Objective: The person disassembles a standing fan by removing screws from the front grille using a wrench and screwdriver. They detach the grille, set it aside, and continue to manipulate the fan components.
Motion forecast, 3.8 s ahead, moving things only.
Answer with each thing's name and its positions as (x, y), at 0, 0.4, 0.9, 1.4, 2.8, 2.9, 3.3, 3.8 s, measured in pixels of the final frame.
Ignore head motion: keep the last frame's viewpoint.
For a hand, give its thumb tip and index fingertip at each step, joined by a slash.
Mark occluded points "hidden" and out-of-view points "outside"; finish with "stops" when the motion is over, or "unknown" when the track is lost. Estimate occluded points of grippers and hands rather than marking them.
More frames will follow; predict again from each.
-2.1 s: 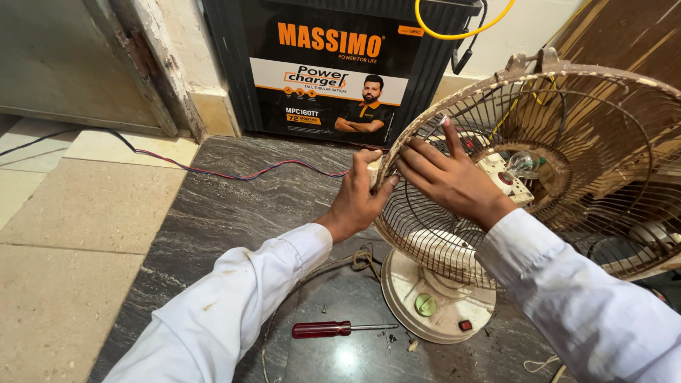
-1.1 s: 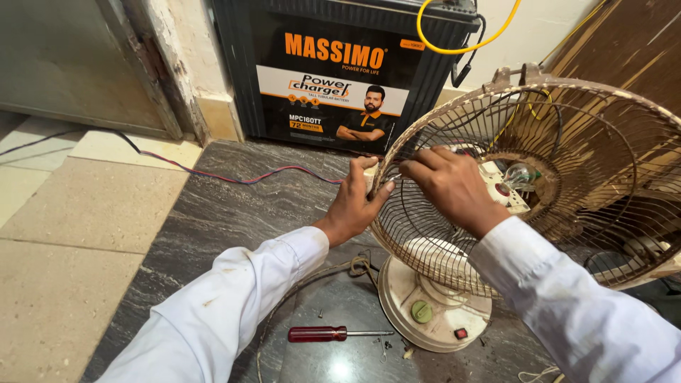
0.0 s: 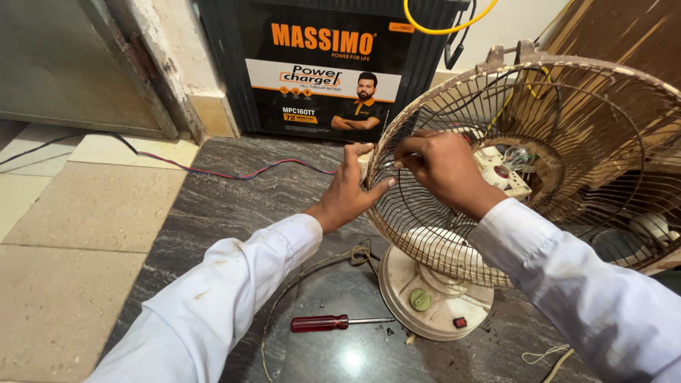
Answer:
small silver open-end wrench: (410, 160) (423, 132) (410, 158) (388, 167) (404, 160) (406, 160) (407, 162) (439, 140)
right hand: (401, 162)/(400, 156) (417, 157)/(411, 147) (401, 177)/(401, 165) (389, 183)/(390, 166) (399, 162)/(398, 154) (401, 164)/(402, 156) (400, 163)/(402, 156) (435, 156)/(424, 147)

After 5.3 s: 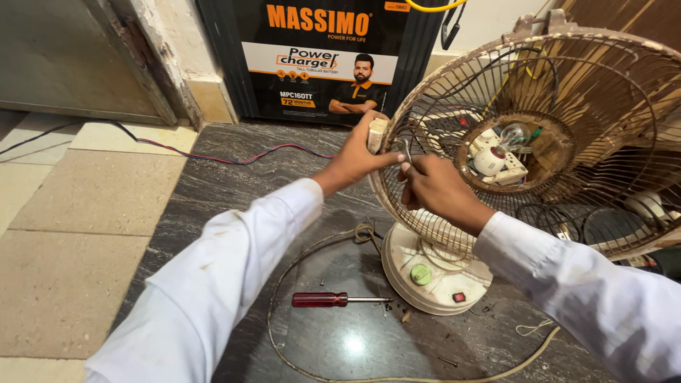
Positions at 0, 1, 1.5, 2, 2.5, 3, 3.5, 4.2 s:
cream table fan with wire grille: (514, 168) (524, 155) (520, 162) (531, 162) (528, 153) (522, 152) (532, 161) (526, 171)
small silver open-end wrench: (410, 163) (425, 143) (433, 155) (441, 151) (445, 150) (445, 142) (453, 141) (424, 167)
left hand: (401, 157)/(389, 120) (419, 133)/(387, 117) (429, 141)/(397, 122) (427, 116)/(406, 119) (431, 112)/(409, 117) (423, 114)/(402, 119) (426, 127)/(402, 125) (416, 163)/(392, 122)
right hand: (403, 163)/(403, 185) (416, 143)/(417, 157) (427, 159)/(423, 172) (435, 152)/(444, 161) (439, 148)/(449, 158) (440, 141)/(443, 144) (439, 151)/(444, 124) (423, 180)/(434, 156)

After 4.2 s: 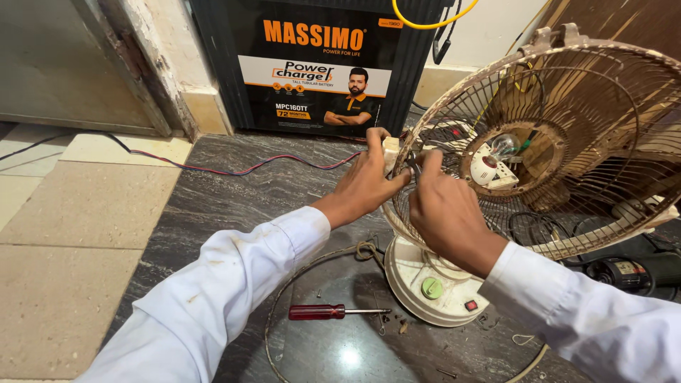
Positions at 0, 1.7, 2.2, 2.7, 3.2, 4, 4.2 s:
cream table fan with wire grille: (513, 179) (505, 183) (471, 205) (476, 204) (490, 176) stops
small silver open-end wrench: (418, 176) (430, 148) (419, 145) (409, 143) (401, 142) (430, 135) (433, 133)
left hand: (410, 173)/(387, 134) (391, 177)/(377, 148) (408, 178)/(384, 150) (409, 165)/(393, 142) (392, 166)/(375, 148) (406, 168)/(389, 159) (407, 166)/(391, 158)
right hand: (417, 188)/(428, 165) (405, 138)/(413, 153) unknown

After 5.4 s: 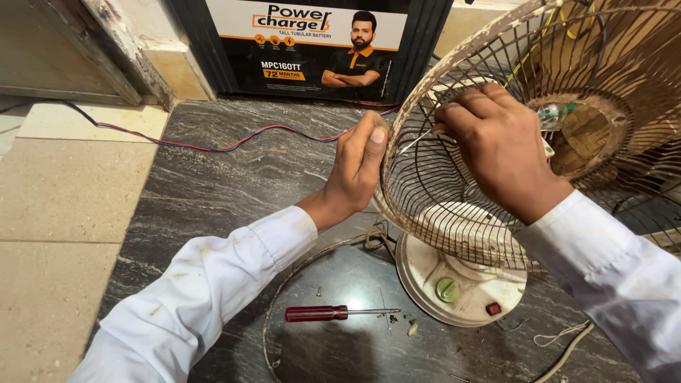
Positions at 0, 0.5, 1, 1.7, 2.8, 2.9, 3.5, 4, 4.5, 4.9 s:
cream table fan with wire grille: (534, 168) (547, 173) (544, 170) (563, 179) (567, 185) (569, 185) (569, 185) (571, 180) stops
small silver open-end wrench: (430, 132) (444, 149) (434, 147) (427, 151) (440, 190) (445, 200) (437, 190) (437, 190) (427, 187) (413, 202)
left hand: (380, 129)/(381, 143) (400, 136)/(399, 148) (389, 132)/(391, 144) (388, 123)/(387, 137) (400, 123)/(396, 136) (403, 122)/(399, 136) (412, 166)/(411, 130) (424, 175)/(413, 130) (423, 174)/(410, 126) (415, 169)/(410, 126)
right hand: (444, 128)/(444, 114) (436, 155)/(439, 134) (437, 149)/(431, 143) (421, 147)/(426, 145) (435, 182)/(435, 195) (432, 183)/(431, 198) (426, 179)/(427, 197) (424, 174)/(430, 171) (406, 171)/(412, 179) (387, 243)/(406, 204)

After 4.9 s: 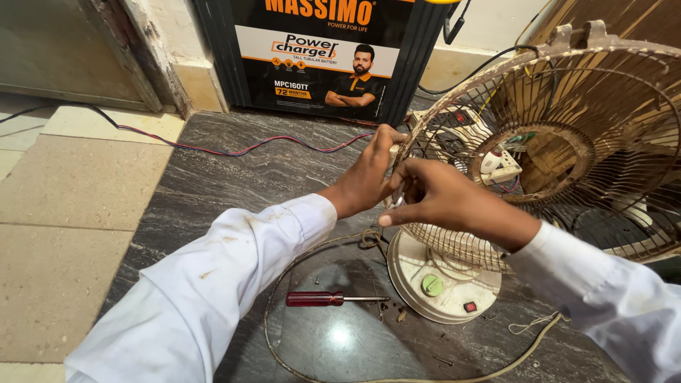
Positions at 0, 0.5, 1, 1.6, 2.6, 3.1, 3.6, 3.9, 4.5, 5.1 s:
cream table fan with wire grille: (521, 178) (518, 177) (517, 178) (517, 179) (517, 177) (518, 176) (519, 177) (523, 181) (532, 165) (532, 194)
small silver open-end wrench: (403, 191) (407, 179) (409, 181) (412, 179) (404, 189) (406, 188) (406, 183) (410, 180) (475, 145) (341, 352)
left hand: (405, 170)/(401, 134) (413, 161)/(399, 136) (416, 165)/(400, 140) (413, 167)/(397, 136) (420, 168)/(398, 141) (421, 170)/(400, 140) (421, 167)/(401, 140) (416, 172)/(402, 142) (407, 171)/(396, 148) (424, 177)/(412, 151)
right hand: (382, 223)/(397, 195) (392, 215)/(407, 189) (415, 210)/(410, 193) (412, 209)/(413, 197) (418, 226)/(406, 200) (418, 223)/(404, 197) (406, 216)/(408, 199) (403, 205)/(414, 190) (474, 102)/(468, 114) (432, 187)/(439, 189)

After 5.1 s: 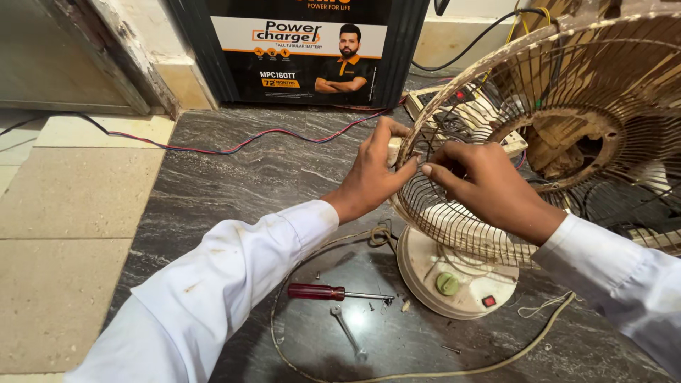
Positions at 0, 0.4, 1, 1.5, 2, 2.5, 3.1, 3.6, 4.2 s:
cream table fan with wire grille: (534, 170) (536, 166) (531, 164) (529, 164) (522, 168) (513, 158) (485, 159) (501, 183) (485, 222)
left hand: (418, 159)/(403, 133) (421, 160)/(408, 120) (454, 223)/(428, 108) (415, 170)/(399, 120) (416, 164)/(393, 130) (387, 133)/(369, 91) (372, 140)/(363, 109) (398, 198)/(392, 185) (387, 222)/(373, 217)
right hand: (426, 170)/(435, 172) (418, 174)/(424, 172) (453, 173)/(458, 144) (428, 183)/(428, 165) (410, 233)/(425, 212) (517, 272)/(494, 231) (585, 237)/(543, 210) (618, 220)/(573, 200) (570, 208)/(534, 194)

